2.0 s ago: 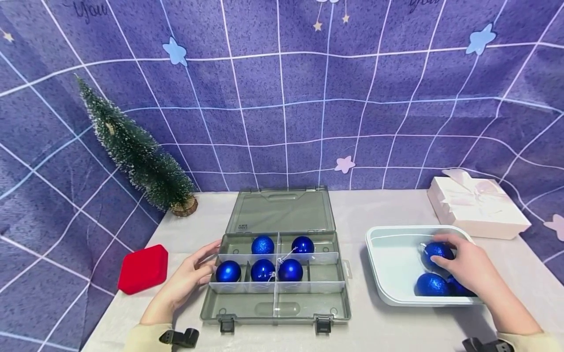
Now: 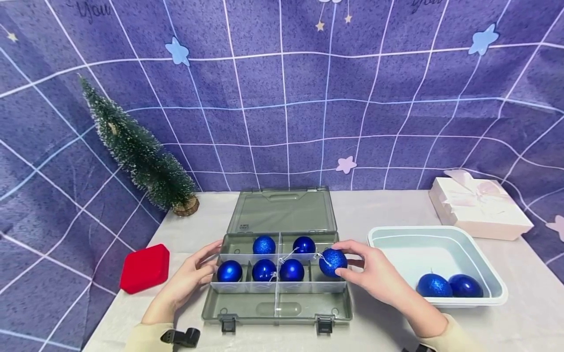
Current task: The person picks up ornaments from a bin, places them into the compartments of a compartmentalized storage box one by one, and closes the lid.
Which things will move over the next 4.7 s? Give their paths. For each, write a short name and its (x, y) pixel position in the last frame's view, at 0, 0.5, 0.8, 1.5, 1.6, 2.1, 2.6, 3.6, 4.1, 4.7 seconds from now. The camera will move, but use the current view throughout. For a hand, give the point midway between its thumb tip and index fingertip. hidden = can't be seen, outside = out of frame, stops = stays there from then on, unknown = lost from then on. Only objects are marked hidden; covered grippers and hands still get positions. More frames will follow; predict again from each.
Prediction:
blue glitter ball ornament: (434, 287) (434, 287) (434, 287) (434, 287) (434, 287) (434, 287) (434, 287) (428, 274) (405, 255) (352, 265)
right hand: (327, 260) (321, 264) (319, 266) (320, 266) (321, 263) (369, 248) (418, 268) (420, 270) (399, 252) (346, 263)

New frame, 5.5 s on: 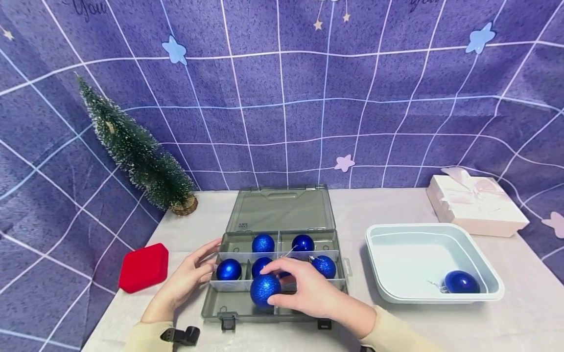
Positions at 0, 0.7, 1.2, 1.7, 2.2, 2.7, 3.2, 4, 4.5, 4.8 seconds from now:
blue glitter ball ornament: (265, 289) (248, 298) stops
shiny dark blue ball ornament: (461, 284) (461, 284) (461, 284) (461, 284) (461, 284) (461, 284) (461, 284) (440, 282) (423, 265) (403, 253)
right hand: (258, 287) (238, 296) (239, 297) (249, 287) (315, 257) (409, 245) (450, 251) (433, 277) (416, 259) (399, 250)

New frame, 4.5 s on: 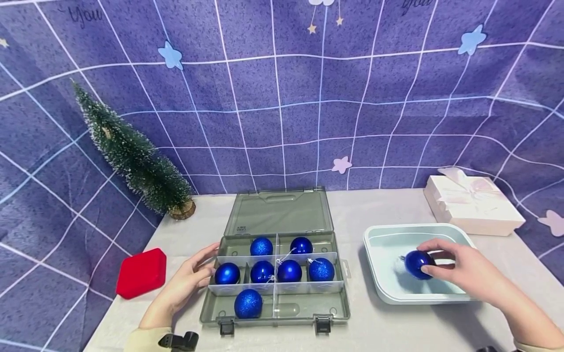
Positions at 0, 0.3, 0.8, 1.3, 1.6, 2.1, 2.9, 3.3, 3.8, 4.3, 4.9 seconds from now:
shiny dark blue ball ornament: (420, 265) (400, 254) (350, 268) (313, 296) (307, 297) (306, 299) (302, 302) stops
left hand: (210, 259) (210, 259) (210, 258) (210, 258) (210, 258) (211, 258) (210, 258) (206, 246) (211, 209) (220, 214) (218, 212)
right hand: (414, 260) (397, 251) (347, 265) (307, 292) (302, 295) (301, 300) (301, 296) (313, 264) (330, 191) (329, 207) (323, 210)

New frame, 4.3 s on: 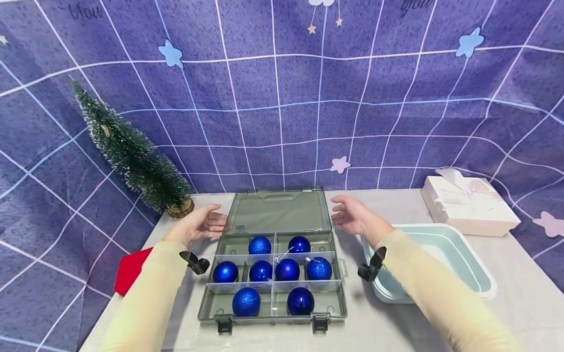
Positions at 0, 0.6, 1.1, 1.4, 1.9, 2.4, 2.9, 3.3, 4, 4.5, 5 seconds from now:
translucent gray storage box lid: (278, 211) (278, 210) (278, 201) (277, 196) (274, 195) (271, 202) (269, 212) (267, 228) (273, 260) (274, 274) (275, 274)
left hand: (219, 212) (216, 211) (214, 204) (212, 200) (207, 199) (195, 200) (191, 210) (185, 233) (186, 275) (196, 295) (199, 293)
right hand: (327, 206) (321, 209) (325, 205) (326, 202) (329, 200) (333, 199) (338, 204) (338, 224) (341, 275) (336, 298) (340, 306)

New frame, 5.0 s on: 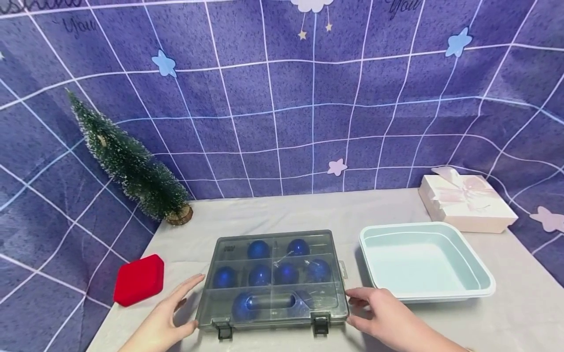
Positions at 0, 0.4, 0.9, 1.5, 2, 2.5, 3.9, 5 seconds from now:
left hand: (198, 299) (230, 288) (296, 319) (302, 324) (306, 328) (306, 329) (307, 334) (248, 328)
right hand: (339, 308) (348, 321) (334, 338) (319, 341) (320, 337) (318, 345) (307, 318) (302, 313)

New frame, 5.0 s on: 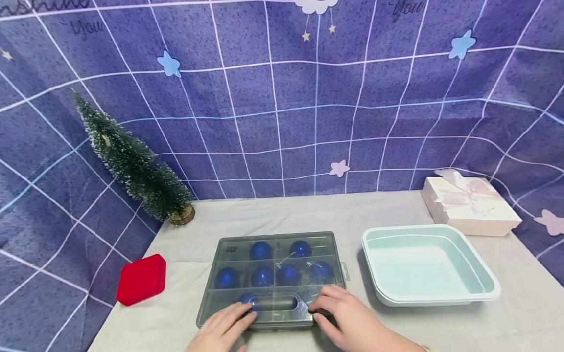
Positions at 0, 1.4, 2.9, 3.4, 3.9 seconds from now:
left hand: (250, 329) (210, 323) stops
right hand: (304, 314) (229, 343) (222, 325) stops

